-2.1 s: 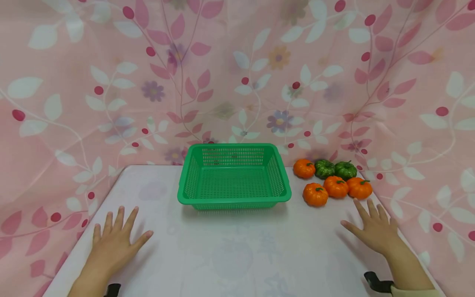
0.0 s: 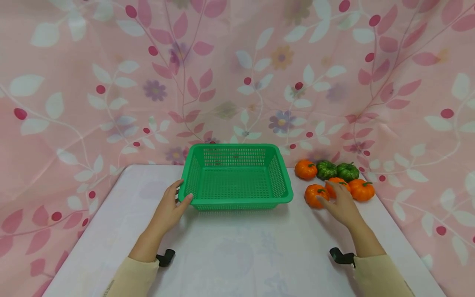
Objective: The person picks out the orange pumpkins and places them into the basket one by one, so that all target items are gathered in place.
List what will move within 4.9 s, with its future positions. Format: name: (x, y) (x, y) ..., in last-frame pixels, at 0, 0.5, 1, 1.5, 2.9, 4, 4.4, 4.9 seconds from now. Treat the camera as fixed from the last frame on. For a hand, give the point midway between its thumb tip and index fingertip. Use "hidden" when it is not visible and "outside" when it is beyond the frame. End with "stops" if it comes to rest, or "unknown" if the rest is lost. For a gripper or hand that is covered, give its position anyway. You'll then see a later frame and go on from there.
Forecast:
small orange pumpkin: (317, 196) (317, 196) (317, 196) (317, 196) (318, 198) (321, 178) (316, 173) (298, 166)
right hand: (321, 189) (319, 188) (317, 189) (317, 191) (317, 195) (322, 175) (316, 170) (300, 164)

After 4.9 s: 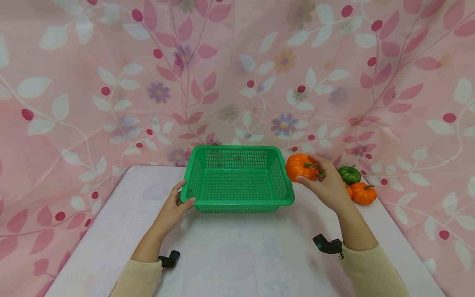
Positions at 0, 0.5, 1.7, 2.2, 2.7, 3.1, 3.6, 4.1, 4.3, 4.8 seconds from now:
small orange pumpkin: (301, 168) (277, 166) (221, 167) (217, 176) (217, 185) stops
right hand: (302, 167) (277, 164) (218, 164) (213, 174) (212, 182) stops

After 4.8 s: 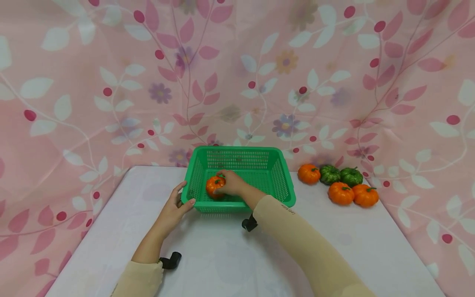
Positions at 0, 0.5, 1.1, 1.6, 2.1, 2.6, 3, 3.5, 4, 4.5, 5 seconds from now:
right hand: (213, 183) (213, 177) (218, 170) (226, 168) (241, 172) (269, 172) (295, 172) (322, 176) (342, 181) (346, 185) (344, 187)

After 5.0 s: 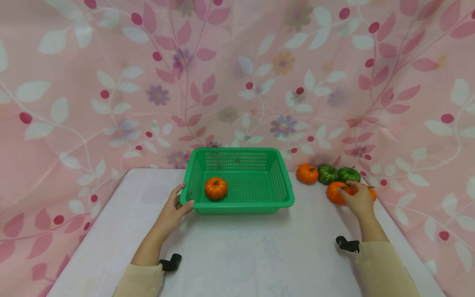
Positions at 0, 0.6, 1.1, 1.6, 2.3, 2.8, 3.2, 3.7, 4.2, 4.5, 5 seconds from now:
small orange pumpkin: (338, 193) (338, 193) (334, 195) (334, 195) (333, 196) (334, 192) (333, 187) (331, 182) (320, 173) (305, 169) (288, 163)
right hand: (342, 186) (340, 187) (337, 190) (335, 190) (333, 192) (334, 188) (334, 183) (331, 179) (319, 169) (305, 166) (287, 161)

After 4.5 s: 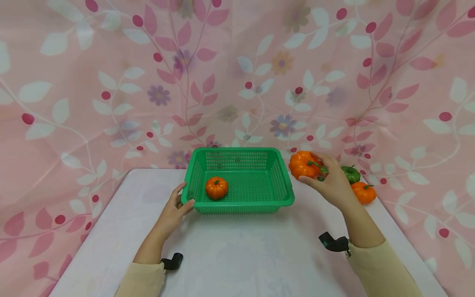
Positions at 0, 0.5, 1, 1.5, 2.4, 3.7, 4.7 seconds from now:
small orange pumpkin: (304, 166) (288, 160) (270, 155) (251, 153) (237, 159) (236, 173) (236, 176)
right hand: (305, 165) (287, 159) (267, 153) (248, 152) (234, 157) (232, 170) (234, 169)

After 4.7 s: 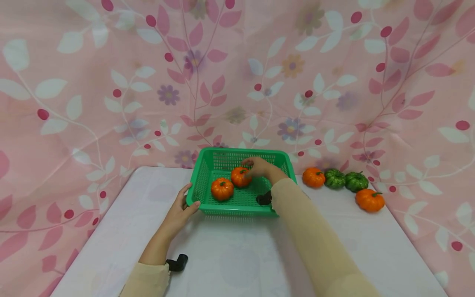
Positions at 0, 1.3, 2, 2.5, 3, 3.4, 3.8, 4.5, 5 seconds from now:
right hand: (240, 170) (258, 165) (289, 170) (322, 174) (358, 175) (374, 179) (379, 183) (380, 191) (376, 193)

